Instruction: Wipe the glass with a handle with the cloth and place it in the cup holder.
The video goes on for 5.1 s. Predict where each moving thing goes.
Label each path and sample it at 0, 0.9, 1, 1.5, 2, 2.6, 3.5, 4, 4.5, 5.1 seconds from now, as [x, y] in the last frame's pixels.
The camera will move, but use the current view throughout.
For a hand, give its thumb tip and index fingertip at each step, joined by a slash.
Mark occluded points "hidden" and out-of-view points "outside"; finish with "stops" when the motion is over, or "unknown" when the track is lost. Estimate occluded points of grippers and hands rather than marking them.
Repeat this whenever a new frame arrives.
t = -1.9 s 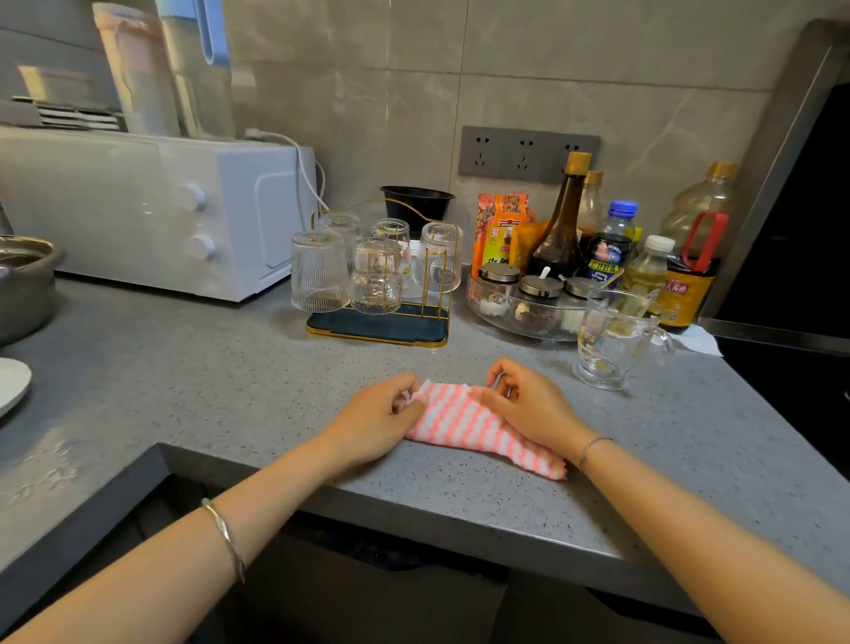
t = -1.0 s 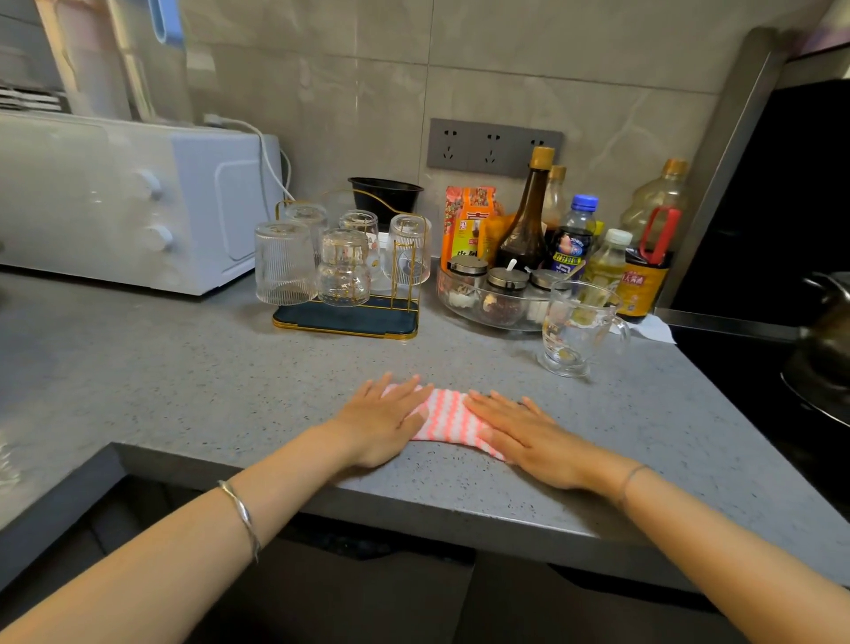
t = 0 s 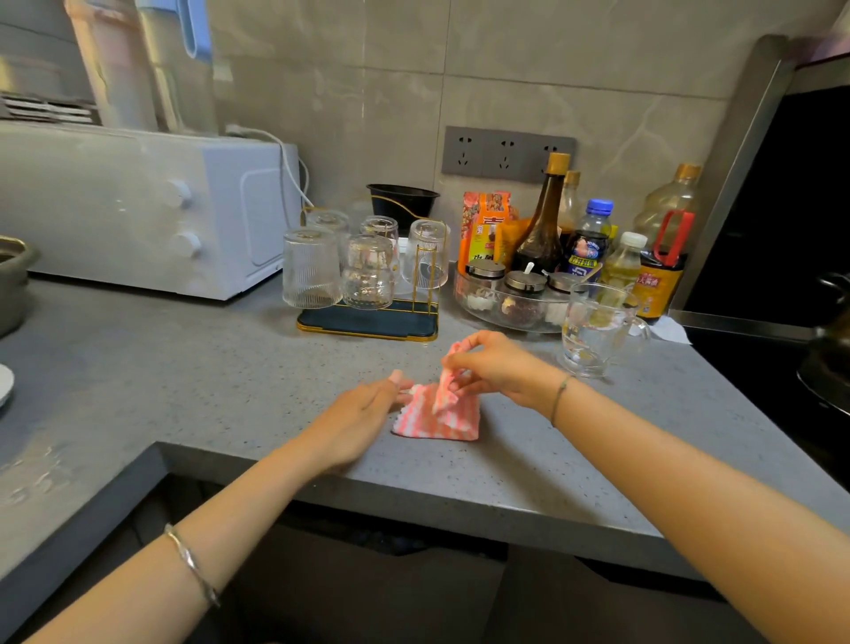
pink and white striped cloth: [441, 405] [434, 401] [464, 391] [598, 375] [681, 339] [641, 332] [590, 309] [600, 305] [613, 283] [536, 297]
printed glass mug with handle: [594, 331] [594, 331] [594, 331] [594, 331] [601, 322] [597, 311] [556, 315] [575, 300] [548, 286] [526, 267]
left hand: [401, 373]/[419, 384] [445, 432]/[438, 404] [459, 391]/[447, 395] [604, 315]/[582, 342] [649, 350]/[561, 305] [649, 327]/[567, 276] [515, 271]/[556, 304] [588, 310]/[563, 298] [529, 280]/[543, 281] [493, 278]/[536, 282]
right hand: [444, 366]/[456, 358] [468, 399]/[459, 399] [492, 367]/[481, 376] [606, 359]/[578, 357] [688, 322]/[667, 324] [649, 306]/[629, 301] [572, 276]/[566, 281] [602, 265]/[600, 272] [634, 255]/[630, 242] [523, 314]/[498, 282]

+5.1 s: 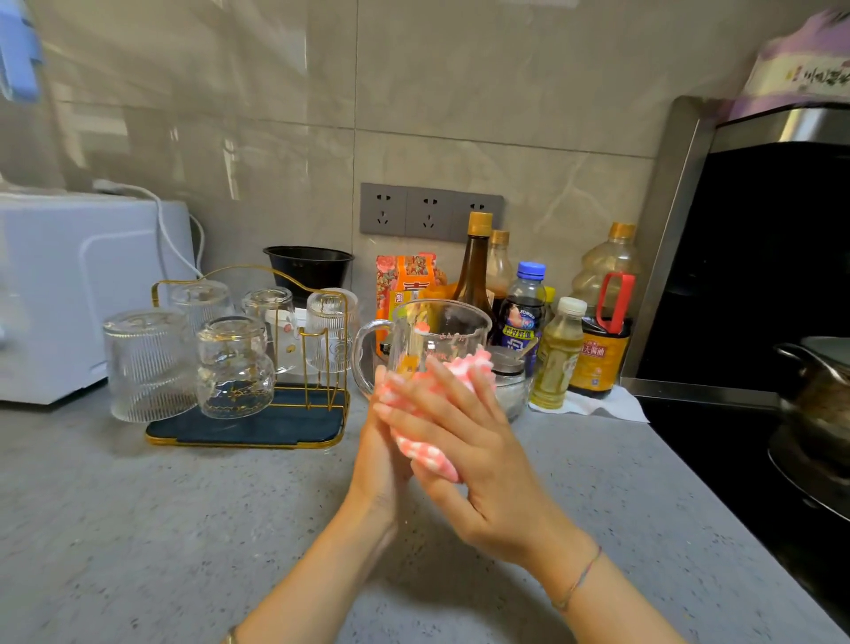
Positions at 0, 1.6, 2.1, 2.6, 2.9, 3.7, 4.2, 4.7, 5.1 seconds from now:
pink and white striped cloth: [436, 412] [507, 361] [512, 351] [518, 342] [430, 400] [534, 353] [503, 356] [478, 380] [490, 368]
printed glass mug with handle: [436, 356] [470, 382] [439, 346] [469, 380] [444, 349] [476, 389] [476, 384] [480, 372] [469, 372]
left hand: [388, 376]/[448, 377] [464, 392]/[465, 375] [408, 369]/[467, 375] [452, 381]/[475, 384] [406, 370]/[462, 372] [433, 372]/[488, 391] [470, 389]/[477, 386] [442, 377]/[483, 382] [431, 371]/[474, 379]
right hand: [417, 440]/[382, 391] [499, 374]/[506, 305] unknown

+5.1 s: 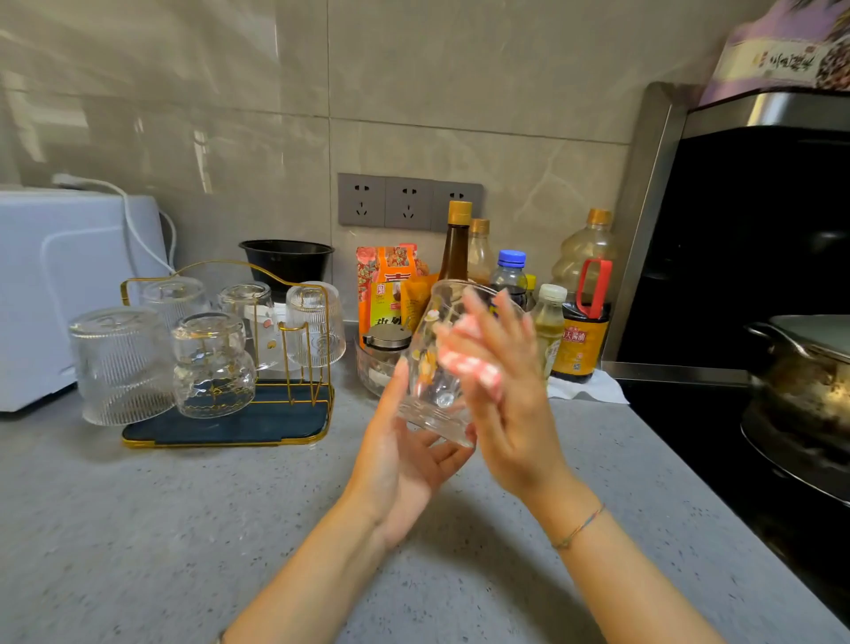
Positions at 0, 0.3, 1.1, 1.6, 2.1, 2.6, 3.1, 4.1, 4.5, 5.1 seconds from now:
pink and white striped cloth: [471, 356] [433, 390] [505, 335] [481, 342] [451, 368] [473, 349] [444, 370] [475, 320] [406, 360] [451, 383]
printed glass mug with handle: [452, 361] [457, 345] [461, 381] [454, 372] [458, 360] [449, 363] [455, 354] [448, 380] [403, 349] [410, 360]
left hand: [414, 361]/[457, 368] [407, 357]/[463, 369] [413, 373]/[454, 378] [442, 374]/[454, 370] [421, 366]/[461, 375] [416, 368]/[463, 376] [429, 371]/[466, 376] [446, 373]/[453, 375] [382, 365]/[433, 374] [392, 363]/[418, 369]
right hand: [467, 353]/[437, 315] [431, 387]/[398, 362] [498, 330]/[476, 313] [473, 342]/[455, 297] [443, 370]/[417, 330] [470, 349]/[443, 309] [440, 374]/[423, 316] [482, 341]/[489, 309] [417, 390]/[404, 356] [482, 347]/[450, 381]

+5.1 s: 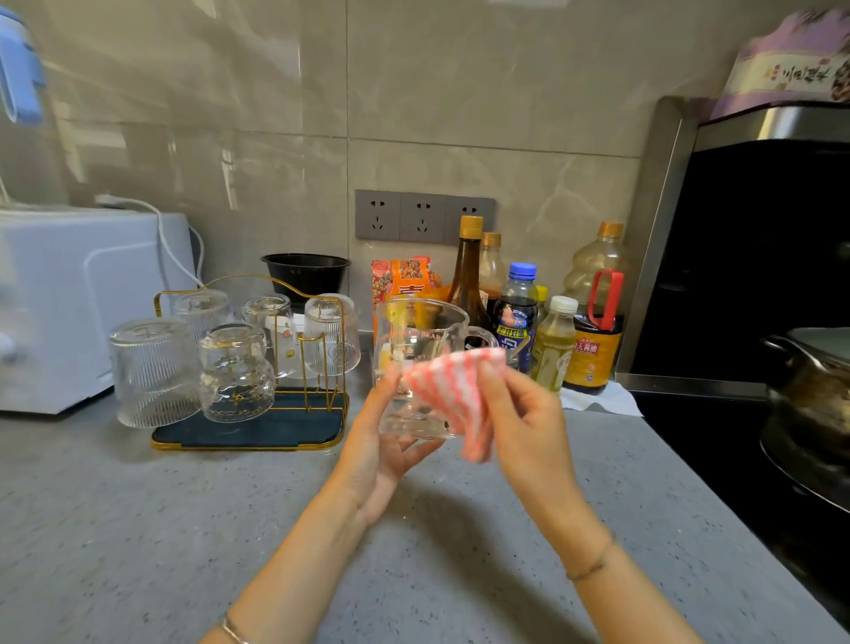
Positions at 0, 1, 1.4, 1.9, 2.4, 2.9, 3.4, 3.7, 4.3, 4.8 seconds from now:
pink and white striped cloth: [458, 392] [502, 391] [484, 368] [453, 384] [430, 392] [420, 404] [398, 386] [411, 376] [386, 400] [404, 390]
printed glass mug with handle: [420, 369] [476, 418] [466, 381] [429, 384] [410, 387] [414, 398] [398, 373] [391, 365] [405, 373] [415, 374]
left hand: [402, 372]/[428, 378] [457, 427]/[475, 397] [422, 344]/[460, 366] [408, 349]/[378, 337] [391, 345]/[355, 332] [320, 321]/[420, 397] [302, 292]/[333, 299] [295, 333]/[310, 271] [303, 295]/[341, 305] [326, 297]/[396, 346]
right hand: [487, 358]/[458, 390] [499, 398]/[502, 405] [490, 411]/[466, 377] [426, 444]/[417, 407] [415, 452]/[393, 377] [406, 420]/[390, 387] [376, 415]/[343, 368] [392, 392]/[364, 348] [376, 446]/[338, 387] [403, 420]/[355, 368]

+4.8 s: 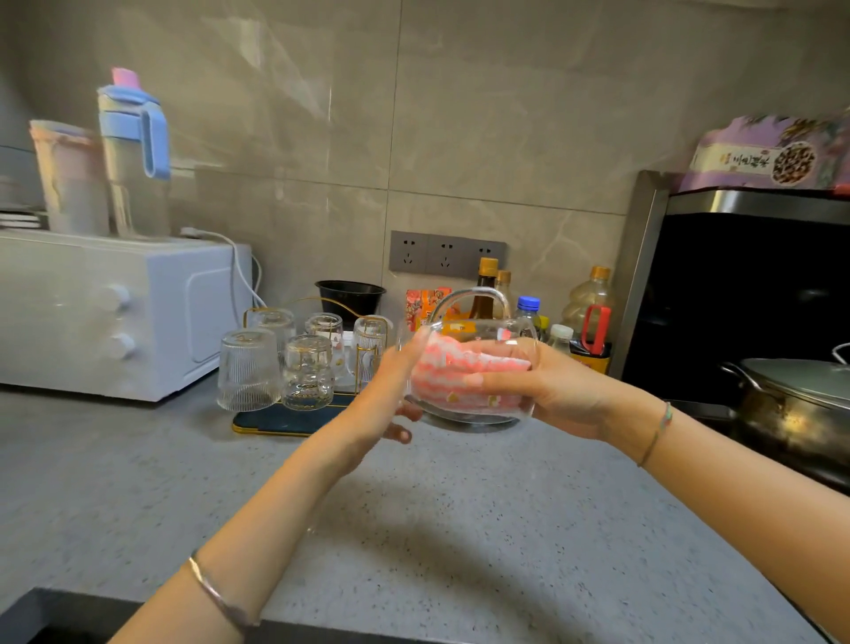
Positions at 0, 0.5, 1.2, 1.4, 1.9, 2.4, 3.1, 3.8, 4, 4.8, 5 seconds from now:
pink and white striped cloth: [465, 373] [469, 371] [446, 389] [455, 374] [453, 389] [459, 366] [453, 377] [449, 389] [470, 364] [543, 292] [483, 329]
printed glass mug with handle: [467, 367] [461, 366] [446, 370] [447, 364] [450, 372] [454, 358] [445, 369] [443, 360] [458, 359] [452, 371] [435, 349]
left hand: [418, 318]/[447, 352] [419, 339]/[419, 336] [388, 336]/[401, 351] [402, 344]/[405, 330] [390, 324]/[418, 353] [411, 324]/[412, 300] [430, 350]/[405, 322] [410, 345]/[402, 333] [429, 345]/[408, 314] [446, 349]/[474, 372] [419, 314]/[457, 345]
right hand: [465, 390]/[435, 360] [475, 357]/[441, 332] [446, 420]/[414, 379] [461, 373]/[439, 350] [449, 423]/[420, 374] [452, 340]/[433, 342] [450, 367]/[431, 348] [446, 390]/[425, 371] [459, 375]/[438, 351] [540, 280]/[520, 281] [473, 345]/[467, 322]

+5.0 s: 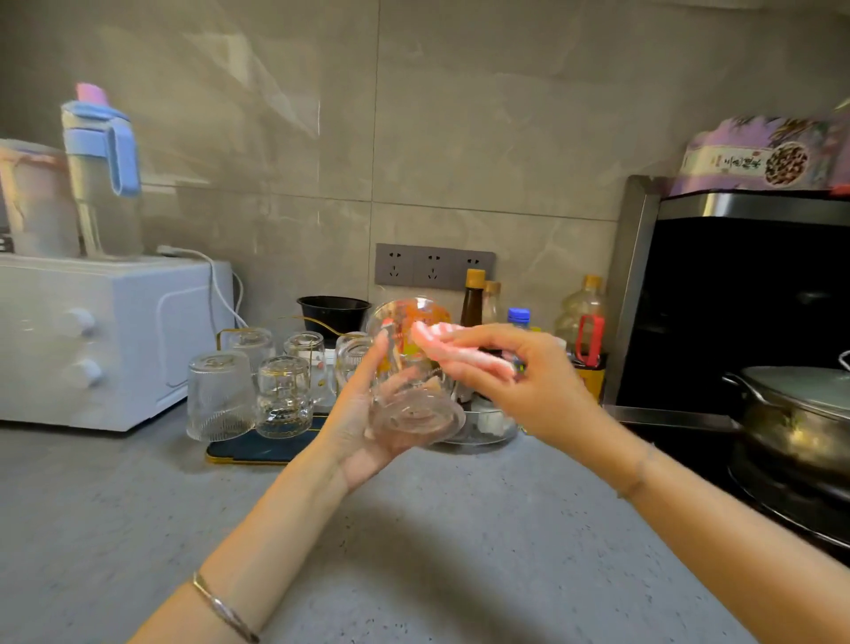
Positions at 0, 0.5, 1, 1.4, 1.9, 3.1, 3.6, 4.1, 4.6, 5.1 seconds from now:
pink and white striped cloth: [460, 351] [493, 342] [415, 341] [405, 364] [413, 371] [458, 348] [469, 355] [461, 318] [450, 308] [503, 284]
printed glass mug with handle: [412, 372] [406, 365] [401, 369] [403, 363] [411, 362] [417, 412] [427, 416] [441, 383] [430, 369] [455, 367]
left hand: [391, 335]/[437, 365] [393, 317]/[443, 343] [420, 312]/[453, 345] [409, 310]/[449, 351] [419, 313]/[465, 359] [436, 455]/[418, 366] [444, 468]/[447, 393] [503, 436]/[391, 315] [489, 421]/[423, 320] [492, 400]/[465, 328]
right hand: [448, 369]/[441, 343] [508, 332]/[473, 303] [428, 375]/[408, 328] [411, 399]/[395, 350] [417, 410]/[401, 357] [472, 291]/[413, 318] [429, 328]/[424, 362] [435, 287]/[452, 337] [417, 275]/[436, 327] [474, 243]/[478, 311]

